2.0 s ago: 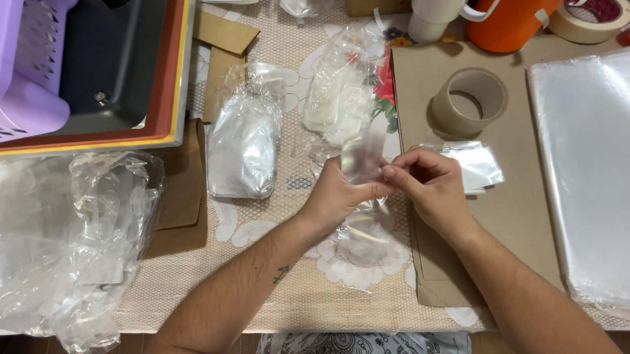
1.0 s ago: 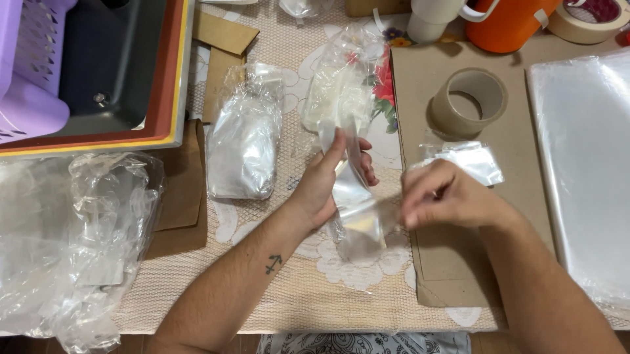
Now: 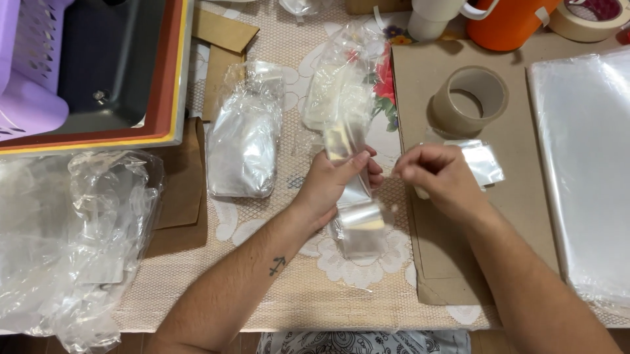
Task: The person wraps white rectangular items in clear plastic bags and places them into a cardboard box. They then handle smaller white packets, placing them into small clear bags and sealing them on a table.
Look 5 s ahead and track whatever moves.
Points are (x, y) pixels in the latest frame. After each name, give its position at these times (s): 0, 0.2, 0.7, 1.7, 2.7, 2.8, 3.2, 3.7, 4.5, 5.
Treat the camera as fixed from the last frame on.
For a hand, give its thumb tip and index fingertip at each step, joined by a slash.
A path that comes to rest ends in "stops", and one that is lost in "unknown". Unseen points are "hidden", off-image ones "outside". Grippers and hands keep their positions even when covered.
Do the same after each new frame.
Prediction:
stack of long narrow clear bags: (355, 192) (359, 195) (354, 192) (343, 181) (356, 196) (358, 197) (349, 194) (357, 194) (358, 192) (345, 186)
left hand: (366, 155)/(370, 154) (388, 174)/(383, 164) (366, 150)/(372, 154) (345, 134)/(348, 140) (385, 170)/(377, 160) (390, 172)/(380, 159) (353, 141)/(363, 144) (380, 159)/(380, 153) (389, 161)/(381, 151) (337, 130)/(351, 131)
right hand: (395, 168)/(393, 171) (381, 171)/(389, 156) (391, 196)/(384, 192) (364, 197)/(362, 182) (384, 164)/(394, 147) (377, 163)/(379, 165) (408, 265)/(386, 248) (389, 156)/(392, 160) (367, 180)/(370, 164) (380, 223)/(372, 221)

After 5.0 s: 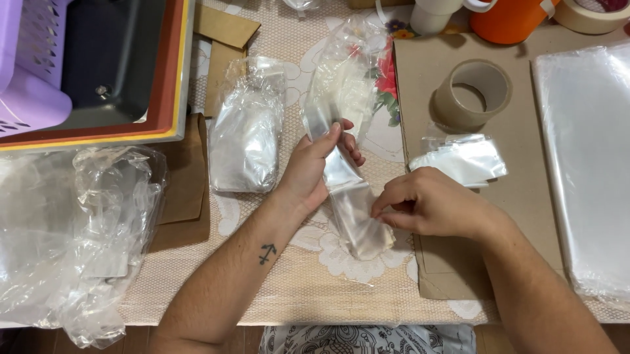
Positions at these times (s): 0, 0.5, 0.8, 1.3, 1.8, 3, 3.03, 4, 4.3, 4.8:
stack of long narrow clear bags: (345, 182) (355, 178) (343, 174) (347, 178) (352, 183) (351, 186) (352, 186) (329, 169) (345, 176) (348, 178)
left hand: (337, 125)/(350, 127) (357, 134)/(368, 135) (326, 117)/(342, 119) (335, 125)/(350, 127) (355, 137)/(357, 137) (367, 147)/(363, 140) (373, 150)/(367, 141) (301, 110)/(317, 107) (327, 120)/(346, 120) (330, 123)/(345, 118)
right hand: (379, 219)/(371, 216) (347, 194)/(368, 198) (348, 198)/(347, 203) (355, 188)/(360, 192) (374, 163)/(384, 147) (388, 161)/(388, 140) (385, 161)/(386, 142) (378, 214)/(374, 208) (355, 185)/(363, 160) (354, 180)/(350, 186)

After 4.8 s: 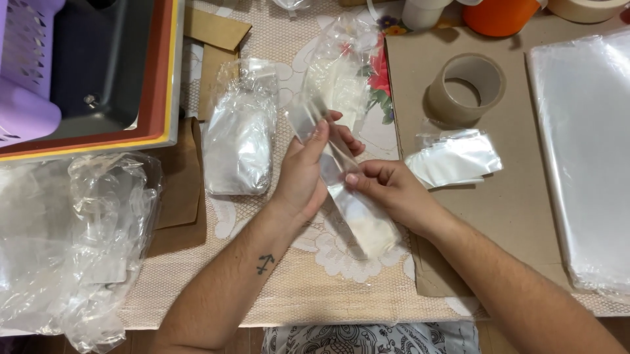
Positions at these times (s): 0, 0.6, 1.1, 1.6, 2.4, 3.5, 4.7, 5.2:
stack of long narrow clear bags: (341, 177) (342, 183) (341, 180) (315, 154) (351, 181) (371, 181) (365, 180) (358, 179)
left hand: (320, 122)/(336, 117) (335, 131)/(317, 101) (324, 127)/(342, 111) (289, 113)/(298, 96) (346, 132)/(368, 141) (342, 152)/(340, 136) (369, 150)/(371, 141) (379, 174)/(388, 145)
right hand: (347, 179)/(343, 185) (348, 186)/(340, 189) (339, 192)/(337, 196) (334, 210)/(333, 215) (353, 191)/(351, 190) (371, 165)/(362, 175) (351, 175)/(353, 165) (358, 184)/(355, 180)

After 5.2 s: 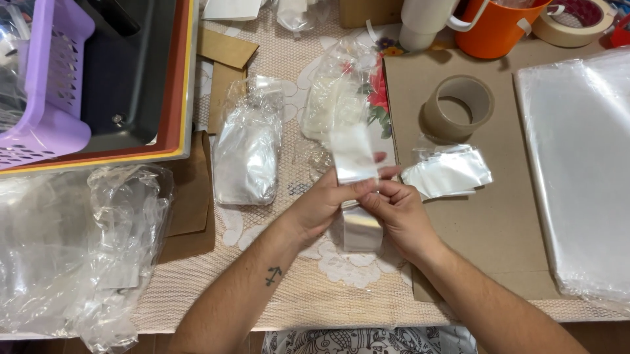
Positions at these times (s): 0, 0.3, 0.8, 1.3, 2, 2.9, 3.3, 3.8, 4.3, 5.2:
stack of long narrow clear bags: (358, 189) (359, 190) (330, 169) (363, 153) (358, 75) (443, 102) (449, 96) stops
brown packing tape roll: (458, 107) (458, 107) (458, 107) (458, 107) (455, 109) (482, 70) (460, 82) stops
stack of shorter clear bags: (446, 172) (446, 172) (446, 172) (446, 172) (446, 172) (446, 172) (446, 172) (449, 170) (414, 129) (315, 167)
left hand: (379, 186)/(386, 158) (363, 153)/(391, 165) (311, 118)/(334, 104) (324, 106)/(340, 95) (319, 55)/(344, 66) (412, 82)/(405, 88) (451, 172)/(448, 143) (419, 192)/(415, 192) (371, 168)/(352, 103) (350, 172)/(344, 172)
right hand: (359, 194)/(356, 190) (349, 190)/(346, 184) (352, 215)/(345, 216) (406, 195)/(398, 193) (434, 139)/(446, 121) (469, 103)/(475, 93) (476, 142)/(485, 125) (464, 164)/(472, 155) (434, 140)/(428, 139) (342, 178)/(354, 160)

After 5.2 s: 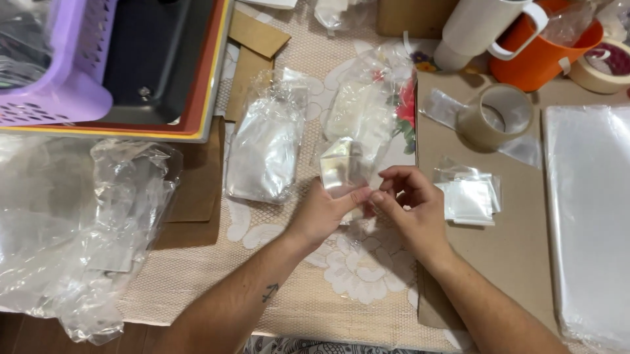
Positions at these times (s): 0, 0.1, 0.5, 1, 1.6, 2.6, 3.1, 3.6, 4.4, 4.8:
stack of shorter clear bags: (345, 179) (350, 182) (328, 168) (340, 175) (335, 175) (319, 168) (320, 168) (329, 180) (323, 174) (350, 199)
left hand: (381, 191)/(370, 188) (384, 198)/(370, 193) (338, 153)/(352, 164) (369, 185)/(350, 174) (340, 162)/(352, 169) (348, 167)/(339, 156) (349, 171)/(341, 160) (364, 189)/(350, 177) (351, 179)/(349, 177) (348, 171)/(359, 175)
right hand: (368, 194)/(381, 176) (372, 188)/(378, 189) (381, 266)/(380, 259) (374, 218)/(378, 218) (383, 210)/(383, 211) (379, 228)/(367, 189) (402, 238)/(374, 213) (399, 192)/(384, 165) (385, 185)/(381, 178) (413, 163)/(404, 159)

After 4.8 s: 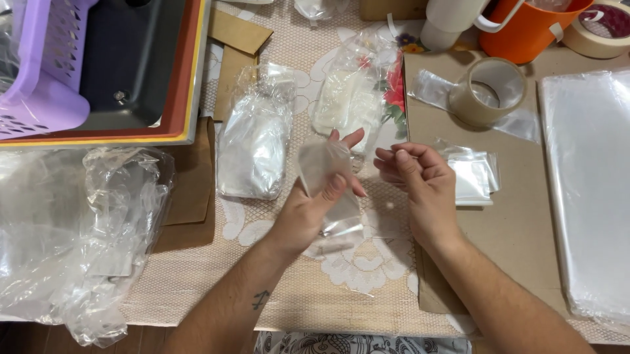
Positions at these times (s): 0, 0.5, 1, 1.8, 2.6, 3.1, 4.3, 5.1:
stack of shorter clear bags: (330, 192) (356, 199) (345, 192) (280, 158) (296, 162) (292, 159) (289, 159) (319, 169)
left hand: (330, 164)/(344, 168) (366, 187)/(385, 161) (365, 185)/(380, 161) (263, 130)/(284, 120) (285, 140)/(309, 134) (281, 137)/(305, 129) (276, 132)/(302, 127) (317, 151)/(342, 157)
right hand: (401, 151)/(393, 148) (395, 180)/(363, 178) (351, 204)/(347, 179) (355, 220)/(345, 184) (367, 196)/(372, 166) (344, 220)/(341, 194) (350, 209)/(343, 215) (371, 206)/(371, 199)

